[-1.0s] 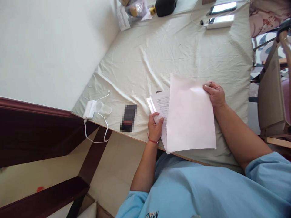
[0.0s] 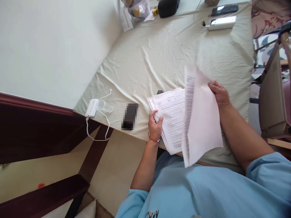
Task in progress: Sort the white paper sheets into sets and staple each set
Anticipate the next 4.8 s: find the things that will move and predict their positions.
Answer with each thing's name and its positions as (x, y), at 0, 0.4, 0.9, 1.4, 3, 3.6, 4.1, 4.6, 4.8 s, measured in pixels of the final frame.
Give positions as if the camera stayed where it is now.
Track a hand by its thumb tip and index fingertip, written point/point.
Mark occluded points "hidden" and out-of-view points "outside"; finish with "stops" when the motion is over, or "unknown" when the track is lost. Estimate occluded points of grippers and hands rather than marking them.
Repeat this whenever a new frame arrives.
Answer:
left hand: (162, 116)/(157, 111) (163, 116)/(155, 110) (164, 117)/(155, 108) (160, 115)/(154, 107) (158, 115)/(155, 109) (159, 114)/(162, 113) (159, 114)/(162, 116) stops
right hand: (207, 85)/(209, 83) (202, 87)/(205, 86) (195, 91)/(200, 90) (196, 91)/(200, 91) unknown

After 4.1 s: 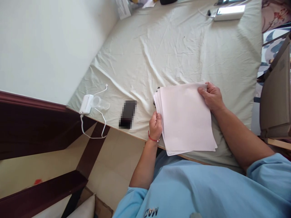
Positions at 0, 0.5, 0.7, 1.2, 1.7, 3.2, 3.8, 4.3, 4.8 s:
right hand: (197, 87)/(200, 88) (195, 88)/(198, 89) (195, 88)/(199, 90) (194, 91)/(198, 90) (193, 92)/(197, 91) (194, 90)/(196, 92) (196, 88)/(199, 90) (194, 89)/(197, 93) (193, 91)/(190, 86)

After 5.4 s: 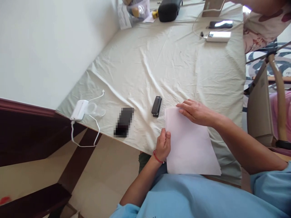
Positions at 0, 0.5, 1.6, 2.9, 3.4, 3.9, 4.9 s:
stack of white paper sheets: (190, 142) (189, 142) (186, 138) (181, 144) (174, 146) (175, 148) (179, 132)
right hand: (180, 110)/(175, 109) (174, 108)/(169, 106) (163, 110)/(161, 111) (161, 110)/(162, 113) (164, 113)/(153, 111) (164, 112)/(157, 109) (191, 119)/(188, 115)

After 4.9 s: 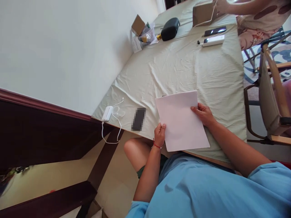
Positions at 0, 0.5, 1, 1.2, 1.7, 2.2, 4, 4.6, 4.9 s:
stack of white paper sheets: (182, 121) (176, 116) (177, 112) (177, 109) (177, 110) (177, 111) (181, 108) (178, 111) (178, 111)
left hand: (164, 124)/(167, 127) (163, 123)/(163, 122) (157, 123)/(153, 120) (159, 123)/(152, 120) (162, 122)/(163, 125) (160, 122)/(161, 129) (163, 124)/(163, 123) (160, 122)/(162, 124) (160, 122)/(161, 125)
right hand: (190, 107)/(189, 106) (184, 107)/(185, 106) (187, 100)/(187, 101) (189, 98)/(190, 97) (187, 100)/(187, 99) (187, 101)/(188, 100) (190, 98)/(192, 95) (188, 99)/(189, 97) (188, 100)/(190, 98)

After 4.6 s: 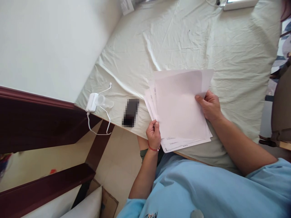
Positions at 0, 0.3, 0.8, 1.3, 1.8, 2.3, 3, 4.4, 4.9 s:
stack of white paper sheets: (180, 109) (180, 109) (185, 102) (176, 113) (176, 114) (179, 113) (181, 108) (183, 104) (186, 106)
right hand: (195, 96)/(196, 92) (195, 95)/(198, 92) (204, 92)/(210, 86) (210, 90)/(206, 91) (207, 89)/(204, 91) unknown

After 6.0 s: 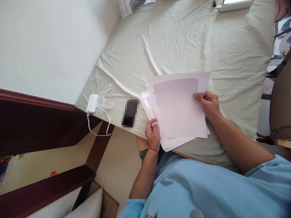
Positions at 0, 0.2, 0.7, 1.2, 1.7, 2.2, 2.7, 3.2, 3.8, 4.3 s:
stack of white paper sheets: (179, 109) (181, 111) (184, 106) (182, 112) (180, 109) (186, 106) (186, 103) (183, 105) (182, 109) (181, 112)
left hand: (155, 122)/(156, 121) (156, 122)/(152, 119) (158, 122)/(151, 115) (157, 122)/(155, 121) (158, 122)/(156, 122) (153, 122)/(155, 121) (156, 122)/(152, 118) (155, 122)/(152, 118) (154, 122)/(152, 116) (157, 122)/(157, 119)
right hand: (194, 95)/(195, 94) (201, 91)/(203, 90) (206, 89)/(210, 88) (199, 92)/(200, 87) (193, 96)/(196, 89) (201, 93)/(200, 89) (203, 92)/(201, 88) (197, 94)/(198, 89) (193, 96)/(195, 92) (193, 97)/(193, 95)

